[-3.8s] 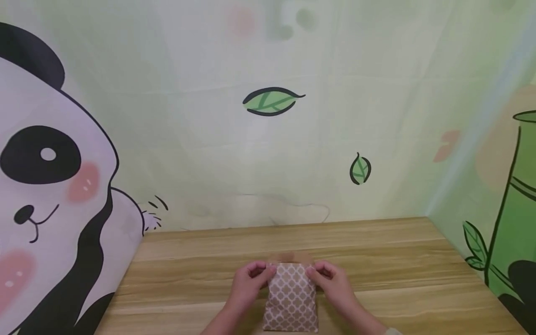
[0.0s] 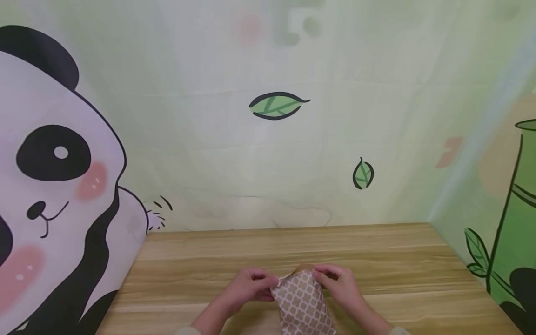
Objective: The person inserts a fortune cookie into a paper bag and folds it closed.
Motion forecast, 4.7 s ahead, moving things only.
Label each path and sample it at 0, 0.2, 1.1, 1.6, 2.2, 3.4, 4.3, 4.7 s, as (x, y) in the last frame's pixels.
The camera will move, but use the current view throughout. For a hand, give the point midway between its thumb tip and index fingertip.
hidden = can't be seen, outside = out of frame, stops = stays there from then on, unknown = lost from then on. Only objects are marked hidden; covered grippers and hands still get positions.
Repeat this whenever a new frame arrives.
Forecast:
right hand: (307, 262) (307, 263) (303, 260) (303, 268) (301, 270) (295, 275) (292, 273) (298, 273)

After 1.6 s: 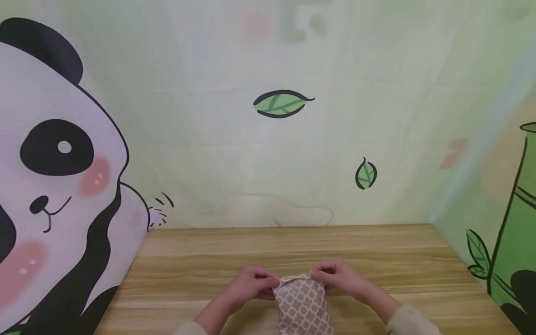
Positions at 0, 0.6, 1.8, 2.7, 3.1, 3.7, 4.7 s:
left hand: (276, 274) (281, 271) (285, 272) (287, 270) (285, 270) (278, 273) (274, 277)
right hand: (304, 267) (302, 269) (296, 274) (293, 272) (299, 272) (307, 274) (309, 277)

